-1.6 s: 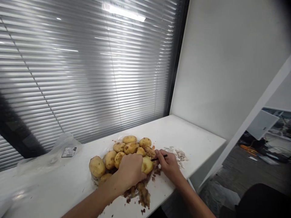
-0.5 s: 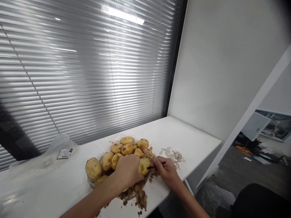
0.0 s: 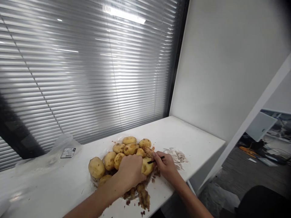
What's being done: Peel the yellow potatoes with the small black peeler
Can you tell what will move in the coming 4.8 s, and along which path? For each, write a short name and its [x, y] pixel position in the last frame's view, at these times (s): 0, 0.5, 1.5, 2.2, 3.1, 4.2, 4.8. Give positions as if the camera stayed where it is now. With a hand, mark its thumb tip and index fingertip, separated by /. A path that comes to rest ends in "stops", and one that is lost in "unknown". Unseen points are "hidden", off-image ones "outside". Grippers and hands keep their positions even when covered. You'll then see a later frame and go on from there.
right hand: [153, 152]/[152, 163] [153, 148]/[152, 159] [149, 148]/[147, 159] [154, 148]/[152, 158] [154, 150]/[152, 161] [152, 152]/[153, 163] [155, 151]/[155, 161]

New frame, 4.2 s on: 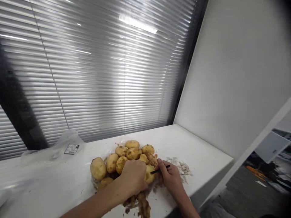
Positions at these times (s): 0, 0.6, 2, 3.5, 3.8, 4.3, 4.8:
small black peeler: [160, 170] [161, 170] [163, 167] [165, 171] [164, 171] [160, 173] [163, 168]
right hand: [157, 159]/[156, 171] [160, 159]/[158, 169] [159, 158]/[158, 170] [162, 163]/[158, 175] [161, 163]/[156, 176] [159, 164]/[156, 177] [161, 157]/[157, 170]

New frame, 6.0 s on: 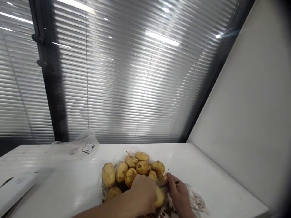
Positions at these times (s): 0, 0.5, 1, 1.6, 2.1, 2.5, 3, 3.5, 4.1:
small black peeler: [169, 185] [170, 185] [171, 184] [166, 184] [171, 184] [170, 187] [173, 186] [169, 190] [170, 193]
left hand: [155, 214]/[150, 197] [153, 201]/[152, 194] [154, 211]/[149, 197] [154, 209]/[149, 196] [154, 209]/[150, 198] [154, 209]/[150, 197] [153, 205]/[149, 194] stops

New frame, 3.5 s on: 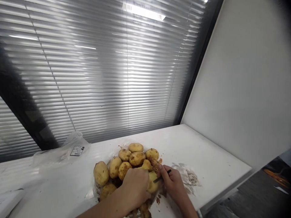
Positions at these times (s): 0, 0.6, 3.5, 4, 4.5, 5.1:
small black peeler: [162, 176] [164, 179] [172, 183] [170, 173] [171, 177] [168, 181]
right hand: [161, 164]/[160, 178] [161, 169]/[160, 183] [177, 180]/[173, 192] [169, 173]/[166, 175] [170, 176]/[168, 179] [168, 179]/[163, 185]

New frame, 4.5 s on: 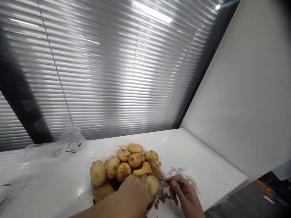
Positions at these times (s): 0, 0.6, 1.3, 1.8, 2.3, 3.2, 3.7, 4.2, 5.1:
small black peeler: [171, 182] [168, 186] [159, 179] [161, 174] [159, 176] [159, 173] [161, 175] stops
left hand: outside/[149, 204] [144, 213]/[148, 202] [146, 213]/[149, 200] [147, 217]/[148, 201] [147, 209]/[147, 201] [146, 203]/[146, 201] [147, 208]/[147, 203] [147, 208]/[148, 201] [149, 213]/[148, 199]
right hand: [171, 181]/[167, 183] [168, 184]/[162, 189] [163, 176]/[157, 180] [163, 171]/[158, 176] [162, 172]/[156, 178] [163, 168]/[158, 175] [163, 169]/[157, 176] stops

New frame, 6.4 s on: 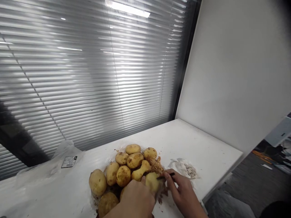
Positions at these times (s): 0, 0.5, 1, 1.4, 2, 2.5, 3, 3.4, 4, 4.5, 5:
small black peeler: [165, 176] [163, 183] [166, 182] [169, 170] [166, 170] [164, 170] [165, 173] [163, 179] [164, 182] [161, 176] [158, 171]
left hand: outside/[154, 197] outside/[155, 197] outside/[153, 198] [154, 217]/[153, 198] [155, 217]/[153, 201] outside/[153, 197] [154, 215]/[154, 197] [154, 217]/[154, 199] outside/[154, 201] [155, 216]/[153, 202] [153, 204]/[152, 201]
right hand: [165, 174]/[161, 179] [165, 178]/[161, 185] [167, 175]/[163, 183] [169, 168]/[165, 174] [165, 167]/[161, 172] [163, 167]/[159, 172] [164, 169]/[161, 178] [164, 172]/[162, 182] [166, 176]/[162, 185] [162, 169]/[159, 177] [158, 164]/[157, 172]

